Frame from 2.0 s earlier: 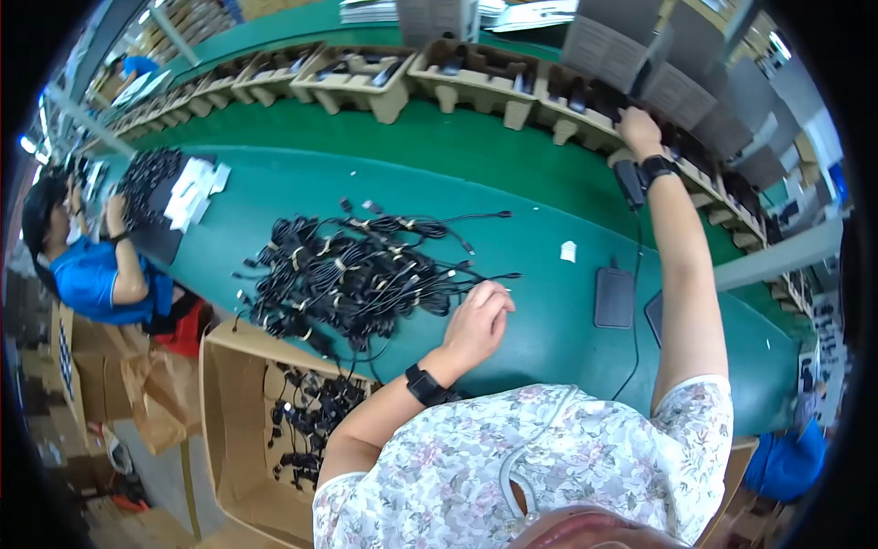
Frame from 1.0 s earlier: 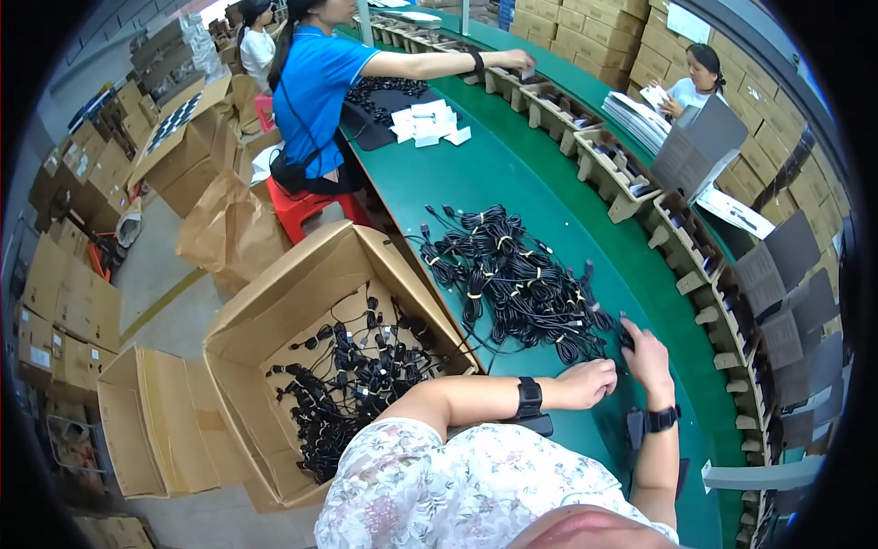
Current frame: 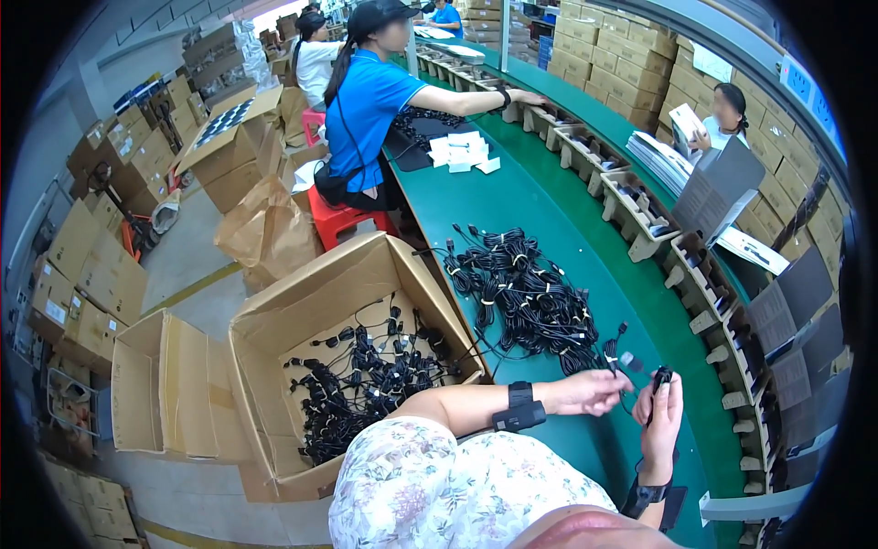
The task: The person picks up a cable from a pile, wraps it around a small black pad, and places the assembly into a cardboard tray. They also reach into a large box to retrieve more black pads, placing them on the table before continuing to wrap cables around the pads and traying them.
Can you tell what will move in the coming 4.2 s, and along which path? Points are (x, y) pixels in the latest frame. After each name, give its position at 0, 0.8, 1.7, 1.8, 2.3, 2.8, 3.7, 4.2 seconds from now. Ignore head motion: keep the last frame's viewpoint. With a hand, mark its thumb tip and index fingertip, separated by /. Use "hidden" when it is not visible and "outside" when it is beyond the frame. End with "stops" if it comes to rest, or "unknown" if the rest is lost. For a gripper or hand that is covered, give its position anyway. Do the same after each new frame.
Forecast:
coiled black USB cable: (660, 380) (626, 407) (759, 333) (758, 335) hidden hidden hidden hidden
left hand: (621, 385)/(625, 395) (612, 389)/(613, 389) (588, 385)/(599, 373) (587, 384)/(597, 371) (584, 381)/(594, 372) stops
right hand: (662, 385)/(657, 364) (619, 415)/(623, 402) (757, 335)/(762, 334) (757, 339)/(761, 337) (749, 332)/(753, 337) (742, 338)/(749, 337) (742, 355)/(746, 345) (652, 464)/(652, 430)

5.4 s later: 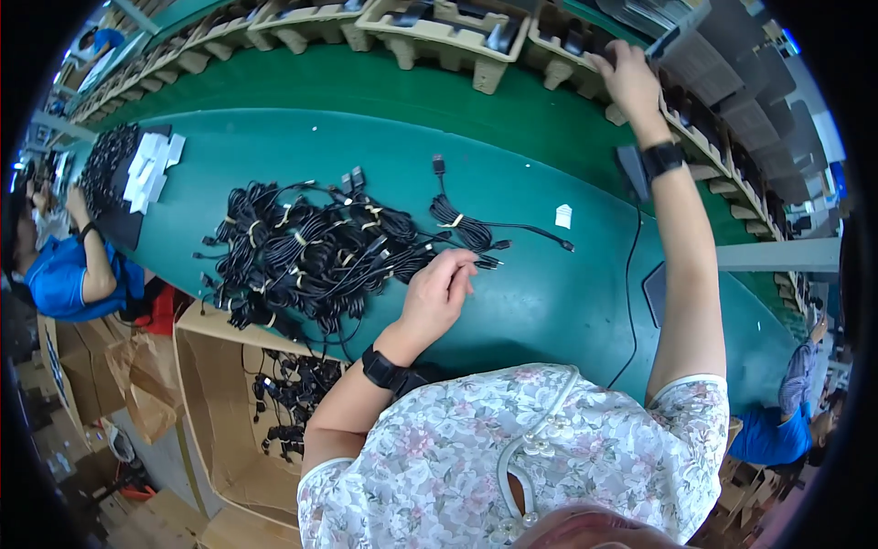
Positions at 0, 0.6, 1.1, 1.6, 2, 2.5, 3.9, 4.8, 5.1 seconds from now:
coiled black USB cable: (460, 222) (467, 194) (511, 257) (483, 273) (611, 58) (579, 41) hidden hidden hidden
flat black pad: (656, 294) (656, 294) (656, 294) (656, 294) (656, 294) (656, 294) (656, 294) (595, 162) (572, 44)
left hand: (464, 269)/(470, 256) (470, 259)/(472, 246) (460, 240)/(477, 238) (506, 287)/(512, 265) (485, 295)/(495, 262) (478, 301)/(492, 275) (471, 289)/(482, 273) (477, 288)/(486, 275) (480, 296)/(492, 280)
right hand: (594, 56)/(609, 53) (462, 194)/(480, 187) (512, 214)/(496, 215) (480, 263)/(475, 239) (607, 53)/(618, 45) (587, 33)/(596, 37) (653, 199)/(666, 176) (622, 151)/(628, 138) (602, 29)/(600, 29)

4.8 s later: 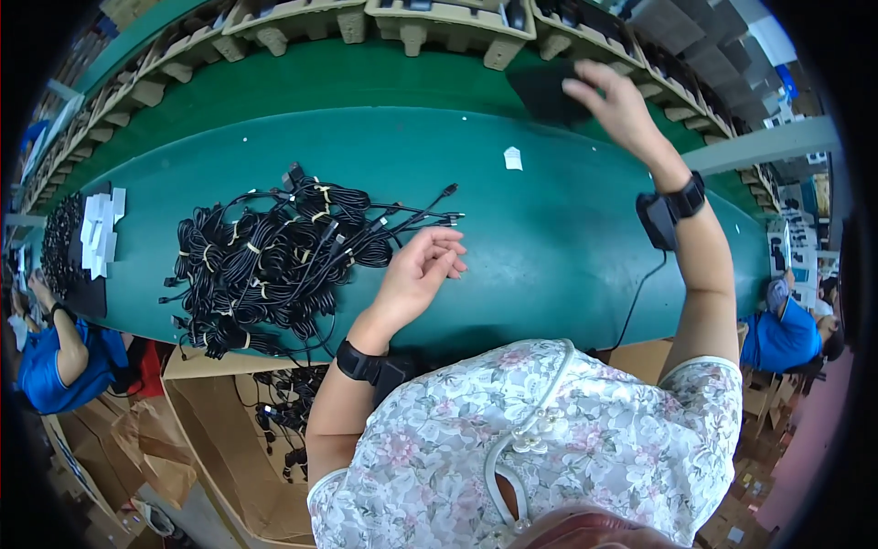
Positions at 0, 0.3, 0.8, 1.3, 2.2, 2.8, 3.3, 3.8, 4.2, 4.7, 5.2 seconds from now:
coiled black USB cable: hidden hidden hidden (342, 167) (443, 148) (444, 236) (505, 55) outside outside hidden hidden
flat black pad: (547, 93) outside hidden hidden hidden hidden hidden hidden hidden hidden hidden
left hand: (452, 254)/(459, 238) (458, 262)/(466, 242) (469, 263)/(478, 243) (468, 245)/(473, 228) (476, 252)/(484, 253) (444, 224)/(449, 226) (416, 217)/(427, 212) (405, 220)/(417, 218) (398, 224)/(413, 221) (405, 219)/(419, 218) (412, 220)/(425, 216)
right hand: (573, 81)/(575, 68) outside (453, 8)/outside (363, 176)/(353, 153) (426, 193)/(404, 162) (451, 249)/(424, 221) (503, 57)/(487, 37) outside outside outside outside

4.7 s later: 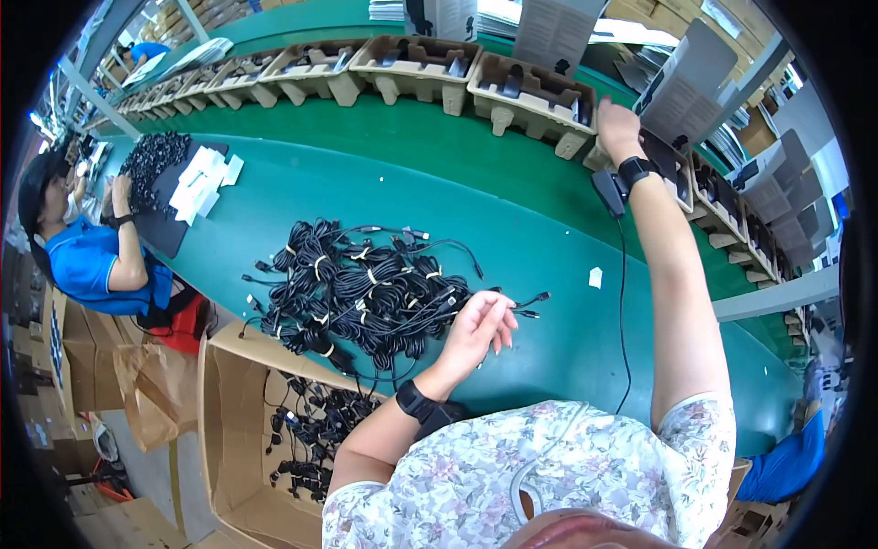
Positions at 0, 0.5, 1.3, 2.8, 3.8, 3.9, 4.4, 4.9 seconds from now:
left hand: (502, 304)/(512, 307) (508, 306)/(517, 306) (502, 309)/(508, 304) (488, 303)/(490, 296) (638, 350)/(638, 350) (637, 348)/(638, 347) (626, 330)/(627, 330) (625, 330)/(626, 329)
right hand: (604, 111)/(607, 109) (611, 127)/(620, 128) (620, 129)/(623, 126) (717, 360)/(721, 347) (584, 497)/(602, 497) (597, 491)/(616, 489) outside/(547, 538) (544, 526)/(553, 520)

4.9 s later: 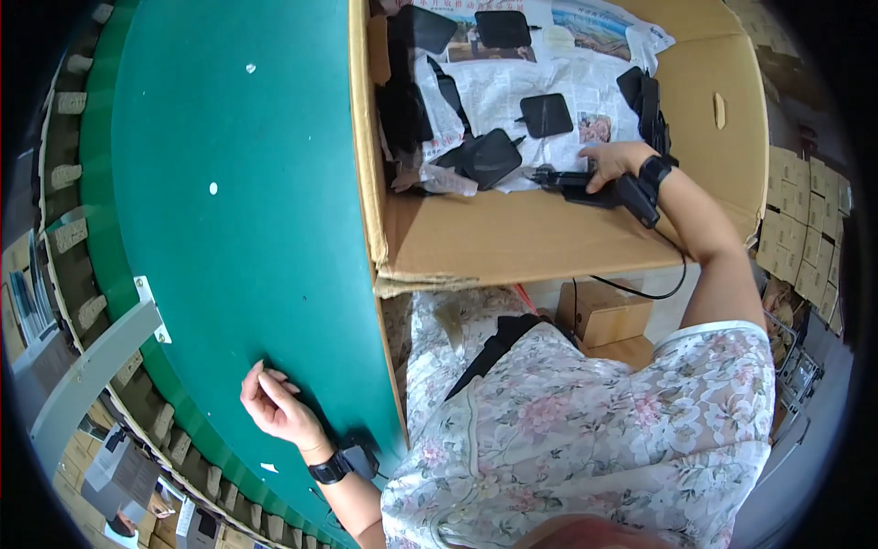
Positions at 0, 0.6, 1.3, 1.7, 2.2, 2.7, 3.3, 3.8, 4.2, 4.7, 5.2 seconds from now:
stack of black pads: (576, 183) (560, 169) (443, 88) (447, 59) (453, 10) (213, 231) (245, 317) (255, 372) stops
stack of black pads: (488, 158) (488, 158) hidden hidden hidden hidden hidden (493, 149) (504, 183) (510, 182) (617, 160)
left hand: (263, 376)/(260, 365) (268, 370)/(264, 358) (273, 372)/(270, 362) (278, 370)/(275, 359) (288, 342)/(285, 332) (267, 356)/(223, 360) (292, 352)/(243, 334) (381, 334)/(337, 308) (380, 343)/(348, 317) (384, 339)/(352, 314) (375, 327)/(347, 306)
right hand: (605, 194)/(591, 162) (550, 160)/(547, 139) (401, 113)/(421, 90) (404, 116)/(422, 87) outside (220, 171)/(197, 111) (236, 189)/(211, 162) (508, 138)/(500, 109) (518, 201)/(494, 167) (531, 191)/(502, 176) (626, 150)/(607, 136)

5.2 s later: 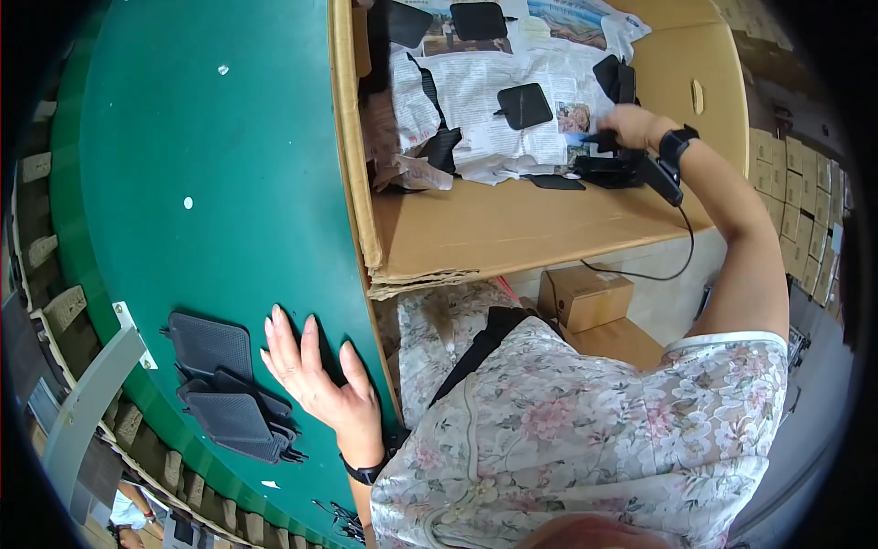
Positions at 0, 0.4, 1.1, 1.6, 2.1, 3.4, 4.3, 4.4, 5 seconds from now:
stack of black pads: (228, 388) (228, 388) (228, 388) (228, 388) (228, 388) (238, 423) (238, 432) stops
stack of black pads: (604, 148) (598, 163) (593, 168) (598, 160) (578, 83) (211, 328) (214, 309) stops
flat black pad: hidden hidden hidden hidden hidden (219, 361) (84, 421) (61, 397) (68, 311)
left hand: (344, 342)/(312, 321) (339, 346)/(304, 325) (333, 347)/(300, 327) (338, 340)/(307, 320) (346, 321)/(317, 301) (291, 430)/(246, 440) (333, 453)/(298, 454) (335, 453)/(299, 454) (339, 462)/(305, 458)
right hand: (614, 138)/(594, 123) (612, 177)/(593, 148) (607, 178)/(603, 163) (607, 166)/(591, 138) (602, 79)/(585, 44) (230, 335)/(162, 372) (74, 416)/(64, 408) (57, 394)/(47, 381) (61, 306)/(52, 289)

